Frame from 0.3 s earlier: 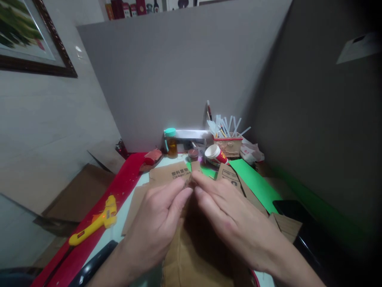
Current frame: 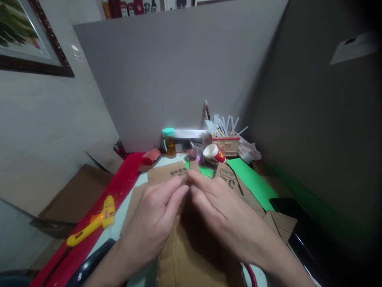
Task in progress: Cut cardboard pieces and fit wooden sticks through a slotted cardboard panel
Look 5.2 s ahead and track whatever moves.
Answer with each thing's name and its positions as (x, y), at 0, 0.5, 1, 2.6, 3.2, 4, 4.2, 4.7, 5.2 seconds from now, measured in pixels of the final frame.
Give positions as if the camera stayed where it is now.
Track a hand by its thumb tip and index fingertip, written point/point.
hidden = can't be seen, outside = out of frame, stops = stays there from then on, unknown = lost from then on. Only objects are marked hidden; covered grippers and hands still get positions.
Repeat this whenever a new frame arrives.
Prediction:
cardboard piece with pointed flaps: (189, 243) (187, 242) (188, 233) (191, 248) stops
black smartphone: (301, 227) (301, 227) (301, 227) (354, 282) (358, 279) (364, 268) (353, 273) stops
notched triangular cardboard scrap: (284, 226) (284, 226) (284, 226) (284, 226) (284, 226) (284, 226) (284, 226) (278, 229) (261, 229)
right hand: (195, 186)/(190, 203) (192, 184)/(194, 202) (190, 183)/(191, 197) outside/(354, 269) outside/(372, 283) outside/(341, 251) (309, 249)/(292, 225) (288, 220)/(285, 219) (246, 209)/(249, 206)

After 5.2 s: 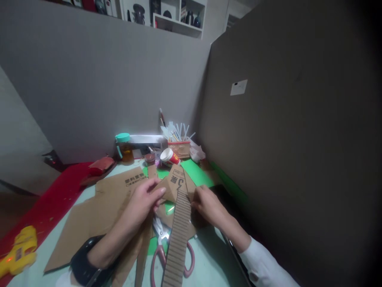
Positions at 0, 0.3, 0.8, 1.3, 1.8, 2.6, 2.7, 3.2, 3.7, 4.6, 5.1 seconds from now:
bright green paper sheet: (196, 173) (196, 173) (196, 173) (196, 173) (196, 173) (193, 170) (193, 169) (192, 169) (202, 166) (204, 184) (207, 185)
notched triangular cardboard scrap: (200, 214) (200, 203) (189, 239) (202, 258) (203, 259) stops
left hand: (167, 187)/(166, 187) (167, 187)/(167, 184) (177, 208)/(174, 213) (154, 183)/(151, 188) (153, 186)/(150, 189) (174, 210)/(182, 210) (183, 223)/(196, 224) (187, 230)/(202, 220) (198, 228)/(199, 204) (165, 168)/(164, 162) (170, 162)/(169, 157)
right hand: (191, 201)/(193, 197) (193, 191)/(195, 193) (188, 228)/(183, 217) (201, 244)/(194, 253) (202, 255)/(201, 272) (197, 193)/(198, 186) (197, 192)/(197, 184) (196, 184)/(199, 177) (214, 166)/(216, 163) (203, 177)/(201, 170) (203, 175)/(202, 172)

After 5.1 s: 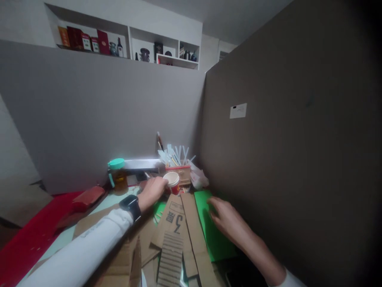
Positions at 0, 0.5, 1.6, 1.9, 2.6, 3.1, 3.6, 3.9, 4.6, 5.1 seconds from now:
black smartphone: (239, 273) (239, 273) (239, 273) (239, 273) (239, 273) (239, 273) (239, 273) outside outside outside
bright green paper sheet: (213, 227) (213, 227) (213, 227) (216, 228) (202, 226) (197, 223) (208, 252) stops
long green paper sheet: (244, 233) (244, 233) (244, 233) (244, 233) (232, 210) (228, 210) (241, 217) stops
cardboard panel with two slots: hidden hidden hidden hidden hidden hidden (239, 227) (239, 227) (239, 227) (255, 241)
left hand: (168, 191)/(167, 185) (174, 192)/(175, 186) (173, 187)/(176, 177) (206, 221)/(221, 222) (205, 243)/(222, 232) (203, 249)/(215, 240) (201, 240)/(221, 242) (202, 240)/(222, 242) (212, 250)/(217, 237) (226, 243)/(226, 229)
right hand: (208, 211)/(205, 206) (220, 208)/(214, 202) unknown

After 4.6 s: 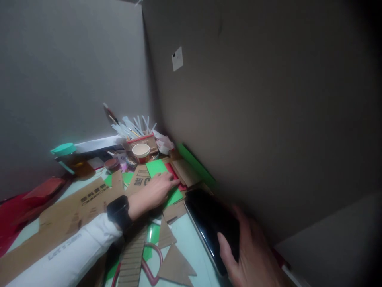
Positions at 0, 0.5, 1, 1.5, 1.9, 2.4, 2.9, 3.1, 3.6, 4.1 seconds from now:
black smartphone: (212, 227) (209, 230) (218, 227) (210, 219) (193, 224) (193, 224) (193, 224) hidden hidden hidden
cardboard panel with two slots: (186, 172) (191, 173) (186, 166) (145, 158) (127, 174) (117, 186) (147, 170) (154, 165) (61, 230) outside
small plain cardboard rectangle: hidden hidden hidden (135, 168) (124, 186) (119, 193) (140, 176) (155, 170) hidden hidden
left hand: (175, 192)/(179, 183) (186, 185)/(186, 176) (181, 178)/(184, 171) (135, 148)/(136, 148) (122, 157)/(124, 155) (123, 161)/(126, 160) (133, 163)/(137, 162) (150, 162)/(153, 160) (128, 184)/(130, 181) (97, 201)/(100, 200)
right hand: (224, 230)/(232, 205) (215, 248)/(222, 215) (228, 243)/(236, 216) (217, 226)/(217, 200) (187, 181)/(188, 177) (175, 176)/(178, 173) (171, 166)/(172, 164) (179, 161)/(178, 157) (143, 189)/(145, 184) (130, 193)/(135, 188)

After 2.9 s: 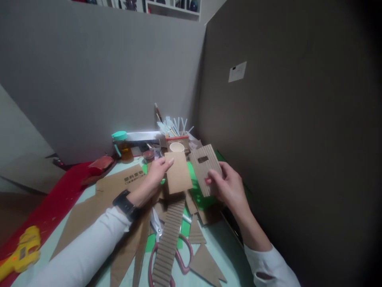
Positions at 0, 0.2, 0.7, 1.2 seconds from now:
cardboard panel with two slots: (207, 169) (215, 166) (174, 197) (139, 202)
small plain cardboard rectangle: (178, 172) (192, 169) hidden hidden
left hand: (175, 159)/(176, 158) (189, 161)/(190, 160) (176, 176)/(177, 174) (152, 183)/(152, 183)
right hand: (210, 170)/(210, 168) (221, 167)/(218, 163) (189, 184)/(187, 180) (180, 184)/(179, 182)

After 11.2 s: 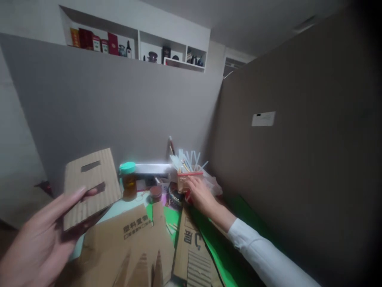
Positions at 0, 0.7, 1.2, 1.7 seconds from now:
red and white paper cup: (189, 194) (213, 168) (198, 183) (191, 193)
right hand: (184, 192)/(183, 183) (209, 164)/(211, 160) (198, 174)/(199, 170) (188, 188)/(189, 184)

